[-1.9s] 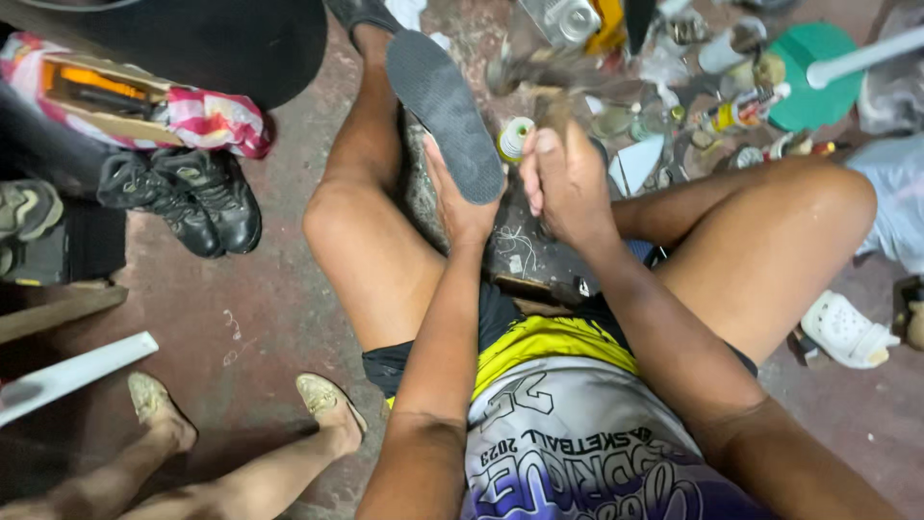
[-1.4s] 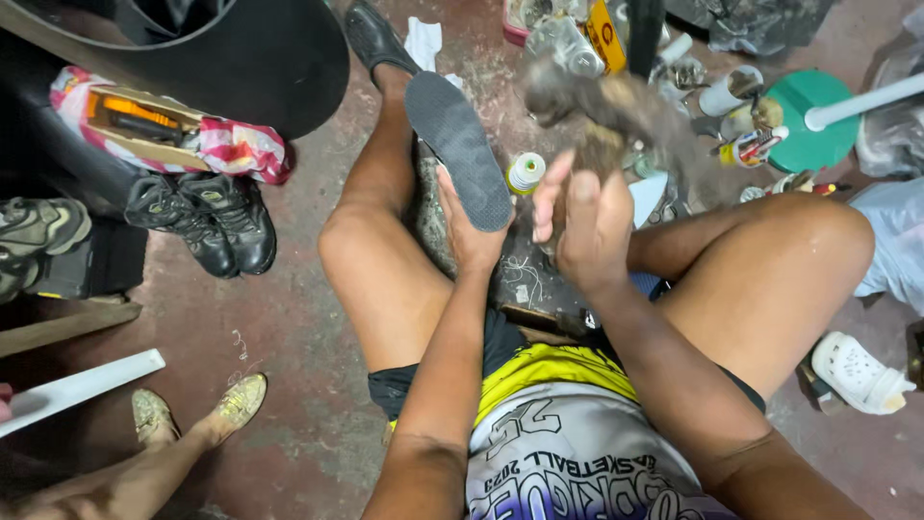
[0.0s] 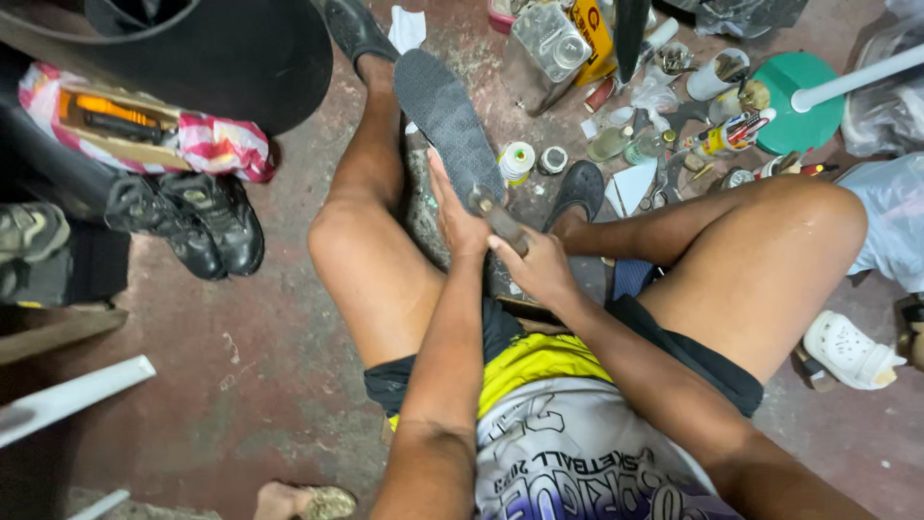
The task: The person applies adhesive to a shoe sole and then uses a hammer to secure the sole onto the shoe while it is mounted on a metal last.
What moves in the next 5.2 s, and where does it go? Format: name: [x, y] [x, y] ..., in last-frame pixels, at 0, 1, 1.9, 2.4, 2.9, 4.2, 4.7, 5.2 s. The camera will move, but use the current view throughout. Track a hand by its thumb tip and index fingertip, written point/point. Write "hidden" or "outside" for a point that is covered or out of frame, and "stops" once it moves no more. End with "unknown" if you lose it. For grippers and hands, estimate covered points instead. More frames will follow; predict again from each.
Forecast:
wooden-handled claw hammer: [507, 231] [639, 195] [544, 248] [486, 260] [511, 240] [497, 188] [543, 125] [555, 154]
shoe with dark grey textured sole: [449, 130] [446, 144] [450, 126] [449, 137] [453, 136] [455, 155] [449, 145] [459, 161]
left hand: [508, 190]/[427, 149] [503, 191]/[426, 158] [506, 179]/[425, 142] [508, 186]/[427, 150] [507, 179]/[425, 140] [485, 206]/[441, 182] [479, 204]/[436, 193] [463, 156]/[414, 151]
right hand: [497, 242]/[509, 236] [601, 218]/[562, 228] [527, 235]/[522, 254] [490, 263]/[502, 264] [501, 241]/[508, 247] [497, 195]/[517, 178] [539, 169]/[539, 186] [540, 180]/[542, 192]

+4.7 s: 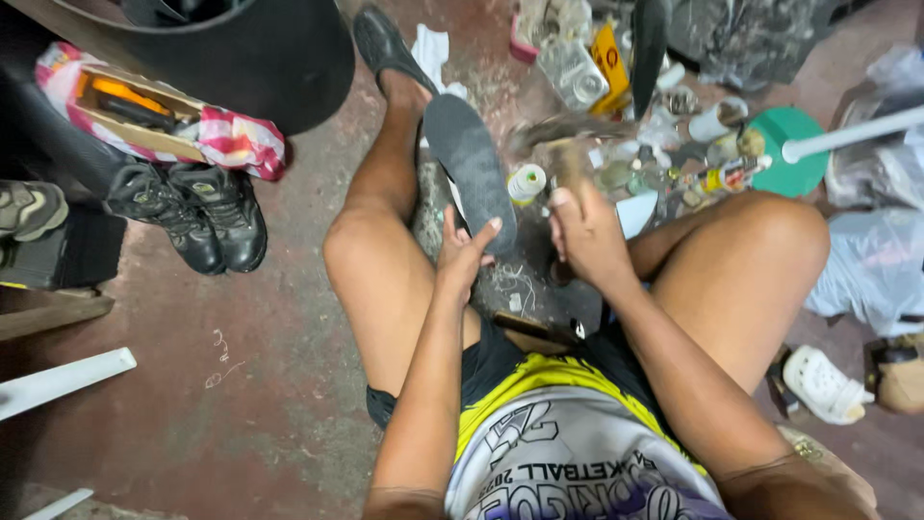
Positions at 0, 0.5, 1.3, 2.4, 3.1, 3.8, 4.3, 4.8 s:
wooden-handled claw hammer: [567, 163] [578, 191] [573, 46] [617, 72] [607, 79] [572, 70] [539, 98] [517, 109]
shoe with dark grey textured sole: [471, 172] [477, 184] [463, 189] [507, 135] [524, 85] [544, 44] [494, 128] [482, 185]
left hand: [496, 231]/[452, 216] [484, 184]/[435, 174] [493, 192]/[434, 175] [459, 110]/[463, 111] [475, 114]/[471, 109] [473, 117]/[466, 113] [464, 125]/[452, 109] [444, 132]/[441, 123]
right hand: [560, 204]/[558, 219] [562, 214]/[562, 226] [545, 102]/[545, 113] [599, 106]/[598, 122] [591, 125]/[591, 130] [564, 118]/[566, 122] [531, 135]/[539, 140] [505, 136]/[515, 146]

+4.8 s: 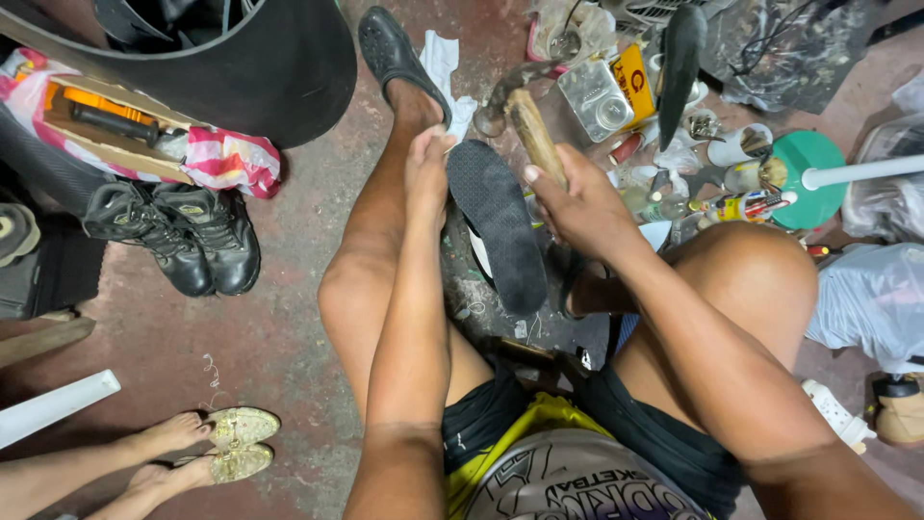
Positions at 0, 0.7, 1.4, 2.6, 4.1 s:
wooden-handled claw hammer: [534, 136] [537, 165] [519, 130] [796, 95] [636, 123]
shoe with dark grey textured sole: [497, 225] [504, 253] [496, 263] [586, 254] [516, 247]
left hand: [451, 141]/[447, 130] [502, 207]/[486, 193] [497, 203]/[482, 186] [449, 302]/[419, 283] [516, 230]/[435, 194]
right hand: [520, 166]/[530, 174] [536, 155]/[538, 156] [558, 101]/[561, 127] [745, 142]/[729, 138] [606, 176]/[612, 171]

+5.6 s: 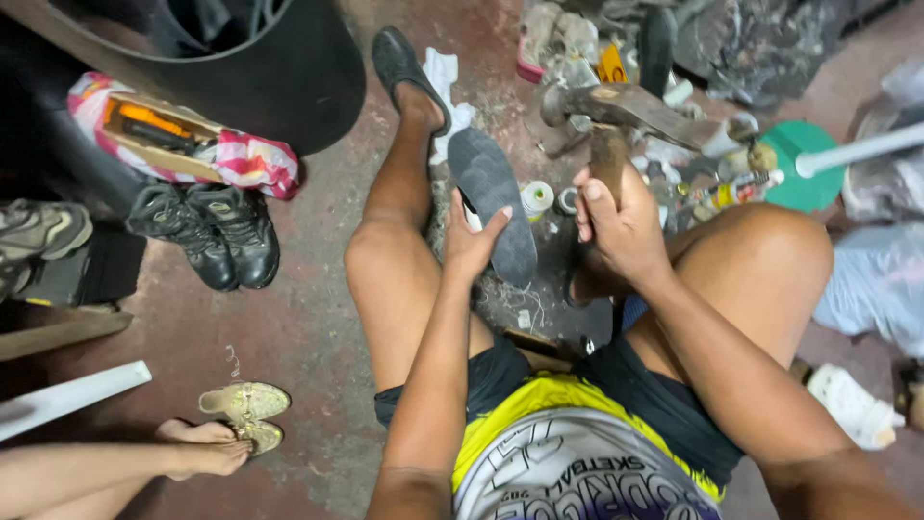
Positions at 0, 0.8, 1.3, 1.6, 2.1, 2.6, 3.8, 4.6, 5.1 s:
wooden-handled claw hammer: [608, 149] [670, 126] [546, 139] [601, 70] [572, 48] outside [570, 86] [517, 119] [596, 110]
left hand: [514, 218]/[454, 179] [501, 199]/[461, 165] [501, 192]/[465, 156] [503, 195]/[469, 158] [496, 175]/[464, 168] [504, 181]/[483, 167] [521, 191]/[487, 163] [527, 189]/[472, 160] [534, 210]/[461, 171]
right hand: [584, 173]/[576, 176] [656, 169]/[633, 174] [540, 137]/[544, 133] [563, 109]/[563, 129] [580, 87]/[578, 101] [569, 47]/[571, 67] [549, 132]/[557, 141] [523, 166]/[536, 164] [578, 151]/[574, 157]

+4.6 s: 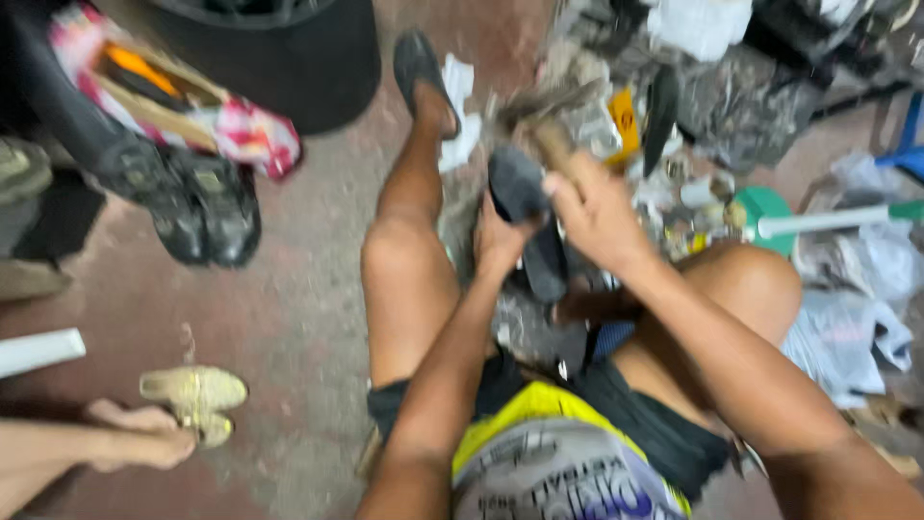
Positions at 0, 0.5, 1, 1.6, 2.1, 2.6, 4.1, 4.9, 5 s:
wooden-handled claw hammer: [553, 144] [635, 147] [547, 215] [643, 236] [634, 236] [652, 232] [667, 223] [650, 228] [645, 227]
shoe with dark grey textured sole: [527, 220] [526, 222] [522, 205] [505, 219] [506, 227] [508, 225] [493, 234] [481, 228] [484, 227]
left hand: [544, 213]/[490, 177] [548, 234]/[477, 186] [548, 235]/[478, 191] [519, 212]/[468, 179] [517, 219]/[499, 176] [545, 252]/[513, 192] [497, 182]/[502, 174] [464, 143]/[464, 145] [458, 160]/[457, 160]
right hand: [553, 191]/[565, 191] [613, 184]/[606, 190] [556, 229]/[566, 228] [627, 264]/[618, 258] [618, 262]/[608, 253] [633, 259]/[623, 249] [647, 257]/[636, 245] [636, 260]/[622, 249] [629, 260]/[617, 249]

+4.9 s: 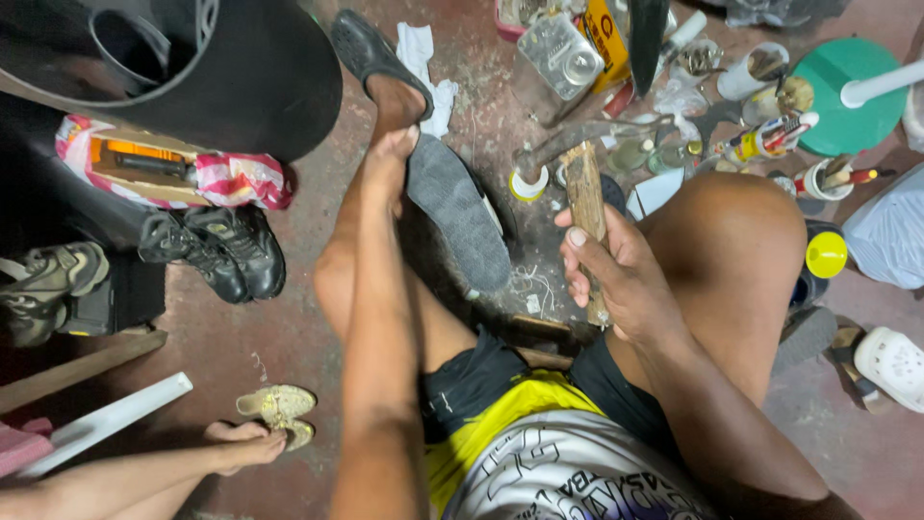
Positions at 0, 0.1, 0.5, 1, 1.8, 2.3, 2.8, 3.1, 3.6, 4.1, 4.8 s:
wooden-handled claw hammer: [585, 192] [579, 192] [480, 98] [451, 39] [450, 161] [460, 124] [480, 173] [490, 157] [520, 222] [528, 225] [490, 242]
shoe with dark grey textured sole: [456, 212] [457, 212] [486, 229] [493, 219] [510, 225] [499, 207] [490, 214] [468, 205] [466, 202] [464, 204] [460, 192]
left hand: [413, 133]/[416, 133] [409, 154]/[413, 151] [486, 205]/[426, 184] [492, 196]/[437, 180] [499, 190]/[459, 178] [502, 188]/[441, 174] [506, 200]/[437, 185] [514, 245]/[447, 230] [508, 264]/[458, 245] [511, 267]/[443, 219] [505, 272]/[445, 219]
right hand: [572, 233]/[563, 220] [565, 234]/[558, 221] [496, 139]/[501, 149] [472, 93]/[489, 108] [451, 165]/[469, 146] [476, 160]/[501, 151] [476, 210]/[486, 187] [500, 194]/[518, 186] [513, 253]/[521, 248] [532, 255]/[537, 261] [493, 255]/[505, 247]

